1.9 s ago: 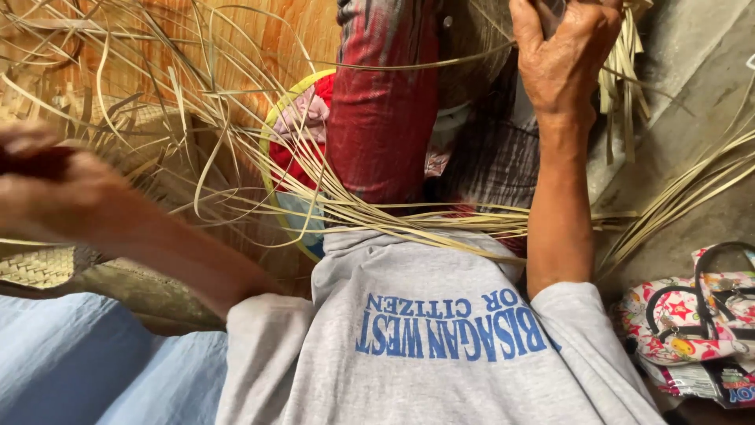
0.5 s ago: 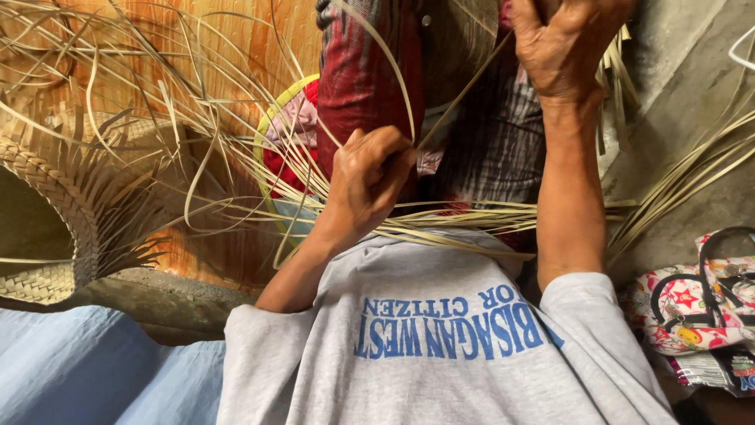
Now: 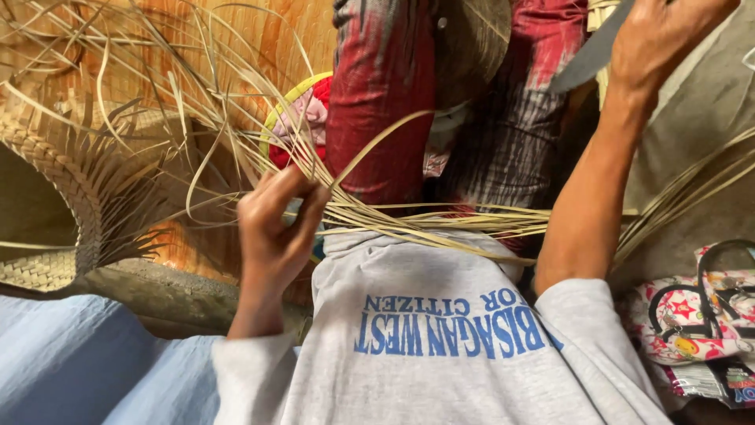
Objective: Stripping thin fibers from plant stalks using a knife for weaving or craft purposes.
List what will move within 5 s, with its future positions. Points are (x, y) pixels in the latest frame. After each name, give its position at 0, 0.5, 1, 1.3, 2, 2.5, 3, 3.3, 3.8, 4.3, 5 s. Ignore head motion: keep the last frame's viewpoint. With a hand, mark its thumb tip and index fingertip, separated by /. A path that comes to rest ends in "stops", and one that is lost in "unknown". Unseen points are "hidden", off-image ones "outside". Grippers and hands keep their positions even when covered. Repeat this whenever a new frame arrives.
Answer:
knife with yellow-green handle: (613, 33) (456, 95) (566, 13) (595, 6) (479, 25) (470, 37) stops
long thin pale plant strip: (336, 181) (432, 103) (432, 216) (305, 242) (361, 100) (424, 68) (444, 97) (449, 120) (433, 127) (383, 102) (361, 89)
left hand: (330, 186)/(322, 203) (438, 137)/(434, 136) (427, 224)/(418, 233) (306, 292)/(284, 308) (368, 109)/(361, 97) (410, 117)/(416, 101) (434, 121)/(435, 127) (441, 135)/(443, 150) (382, 171)/(385, 185) (260, 153)/(264, 151) (185, 120)/(188, 123)
right hand: outside (427, 106)/(445, 115) outside outside (459, 25)/(491, 1) (513, 68)/(502, 71) (490, 89)/(469, 78) (458, 95)/(451, 107) (540, 47)/(530, 59) (566, 43)/(550, 49) (578, 38)/(563, 54)

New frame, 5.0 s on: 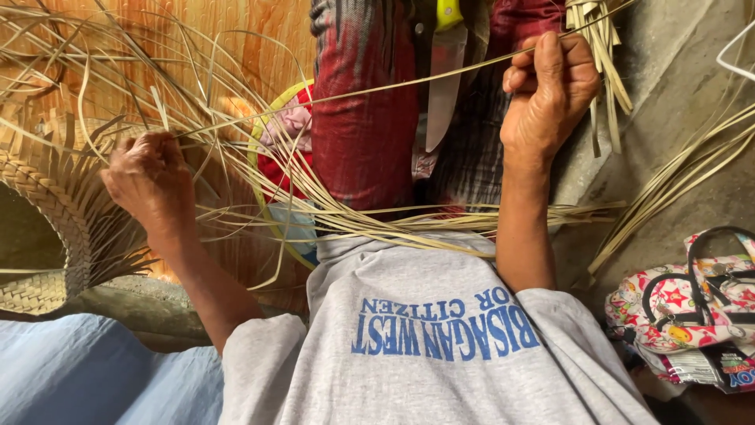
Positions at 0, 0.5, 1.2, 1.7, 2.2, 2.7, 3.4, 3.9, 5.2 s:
long thin pale plant strip: (342, 97) (427, 108) (416, 124) (419, 131) (465, 99) (430, 116) (447, 105) (459, 112) (453, 148)
left hand: (167, 135)/(170, 138) (422, 111)/(413, 113) (400, 144)/(395, 143) (410, 147)/(404, 148) (460, 110)/(450, 112) (424, 125)/(415, 127) (441, 114)/(440, 108) (452, 122)/(450, 122) (441, 160)/(443, 164)
right hand: (553, 39)/(539, 55) (450, 88)/(444, 101) (540, 32)/(526, 40) (504, 61)/(503, 61) (493, 69)/(493, 78) (567, 44)/(561, 52) (453, 113)/(457, 102) (473, 117)/(463, 109) (503, 79)/(497, 76)

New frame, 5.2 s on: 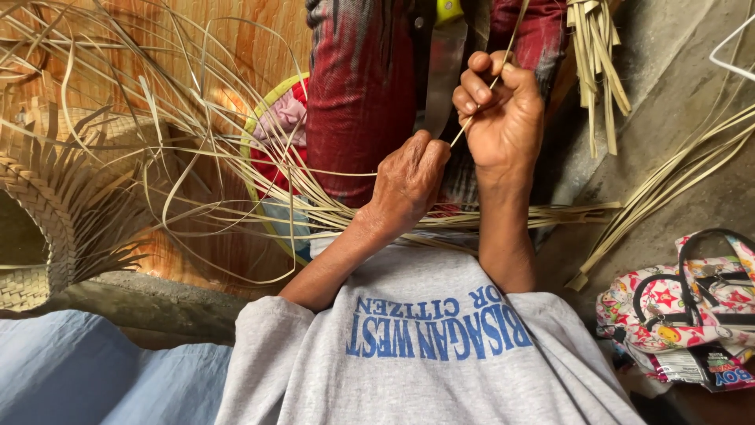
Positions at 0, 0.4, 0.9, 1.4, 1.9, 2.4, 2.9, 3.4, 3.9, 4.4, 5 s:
long thin pale plant strip: (454, 141) (448, 153) (449, 132) (446, 124) (466, 114) (451, 126) (458, 118) (444, 118) (458, 124) (447, 132) (436, 116)
left hand: (441, 153)/(443, 157) (430, 168)/(433, 169) (437, 146)/(437, 151) (438, 137)/(434, 141) (457, 124)/(452, 128) (434, 136)/(431, 135) (440, 129)/(438, 126) (408, 134)/(408, 131) (446, 136)/(446, 136) (432, 146)/(432, 148) (427, 119)/(433, 111)
right hand: (506, 69)/(500, 66) (532, 49)/(529, 49) (542, 43)/(525, 54) (470, 101)/(472, 98) (488, 104)/(487, 105) (596, 72)/(604, 81) (515, 92)/(511, 86) (658, 65)/(646, 65) (511, 87)/(497, 97) (525, 64)/(507, 79) (441, 144)/(444, 167)

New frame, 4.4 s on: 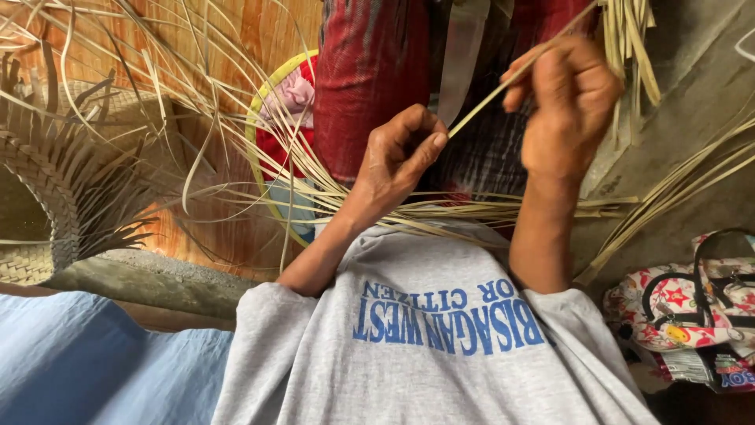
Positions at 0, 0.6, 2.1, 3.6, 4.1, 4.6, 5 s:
long thin pale plant strip: (460, 124) (448, 107) (417, 119) (408, 113) (400, 109) (405, 102) (406, 104)
left hand: (444, 139)/(443, 141) (439, 111)/(446, 101) (414, 118)/(402, 89) (411, 118)/(413, 98) (405, 116)/(397, 93) (405, 97)/(362, 56) (406, 89)/(360, 46)
right hand: (548, 53)/(527, 69) (453, 137)/(455, 161) (440, 149)/(442, 156) (419, 152)/(421, 157) (414, 147)/(419, 156) (416, 153)/(421, 163) (416, 180)/(423, 191)

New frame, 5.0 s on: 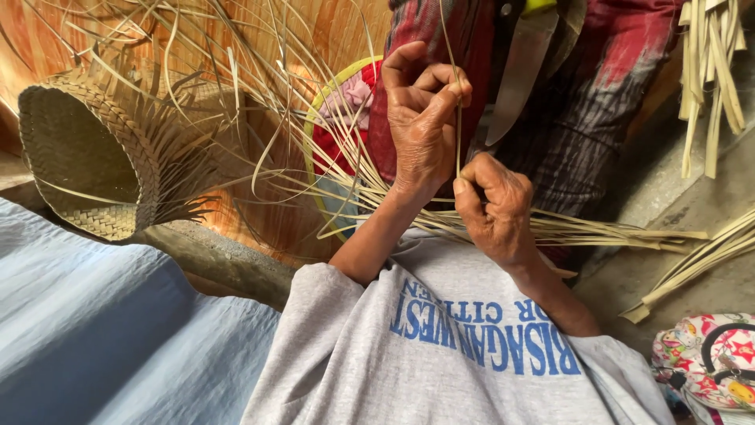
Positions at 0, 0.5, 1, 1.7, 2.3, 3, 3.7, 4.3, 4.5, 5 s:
knife with yellow-green handle: (536, 27) (536, 27) (536, 27) (536, 27) (536, 27) (536, 27) (528, 26) (575, 75) (630, 120) (709, 108)
long thin pale plant strip: (459, 106) (497, 97) (528, 115) (538, 118) (546, 127) (543, 152) (501, 109) (473, 79) (469, 67) (502, 94)
left hand: (461, 92)/(420, 46) (503, 72)/(461, 15) (556, 58)/outside outside outside (524, 160)/(526, 163) (483, 124)/(476, 131) (450, 99)/(462, 97) (453, 90)/(453, 95) (479, 107)/(477, 106)
right hand: (460, 183)/(466, 194) (473, 217)/(477, 228) (478, 243)/(483, 253) (473, 263)/(482, 275) (531, 194)/(524, 198) (587, 124)/(585, 139) (505, 43)/outside (560, 108)/(560, 86) (605, 137)/(614, 107) (679, 101)/(654, 86)

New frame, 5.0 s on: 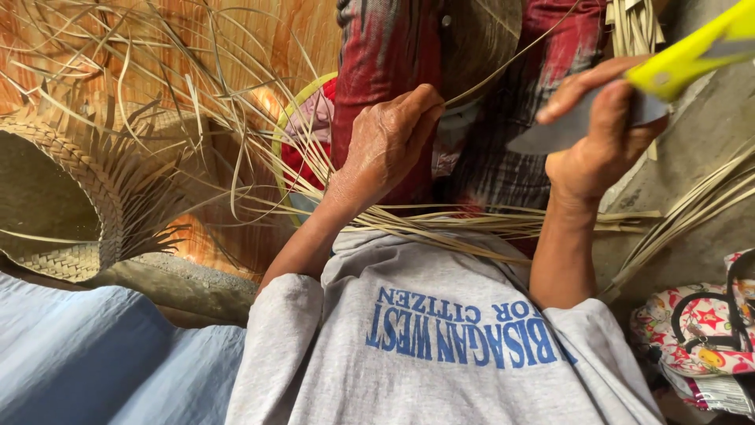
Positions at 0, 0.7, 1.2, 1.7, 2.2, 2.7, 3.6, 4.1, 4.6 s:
knife with yellow-green handle: (637, 94) (587, 18) (463, 86) (476, 70) (481, 32) outside (469, 0) outside outside
long thin pale plant strip: (454, 99) (441, 96) (441, 107) (444, 124) (394, 151) (380, 104) (409, 115) (379, 143) (401, 106)
left hand: (435, 113)/(432, 112) (405, 122)/(396, 127) (437, 117)/(440, 109) (417, 159)/(423, 161) (306, 263)/(305, 261) (268, 75)/(274, 72) (381, 160)/(366, 175) (305, 221)/(307, 243) (363, 155)/(352, 171)
right hand: (607, 90)/(587, 79) (555, 14)/outside (439, 85)/(448, 84) (443, 70)/(461, 79) unknown

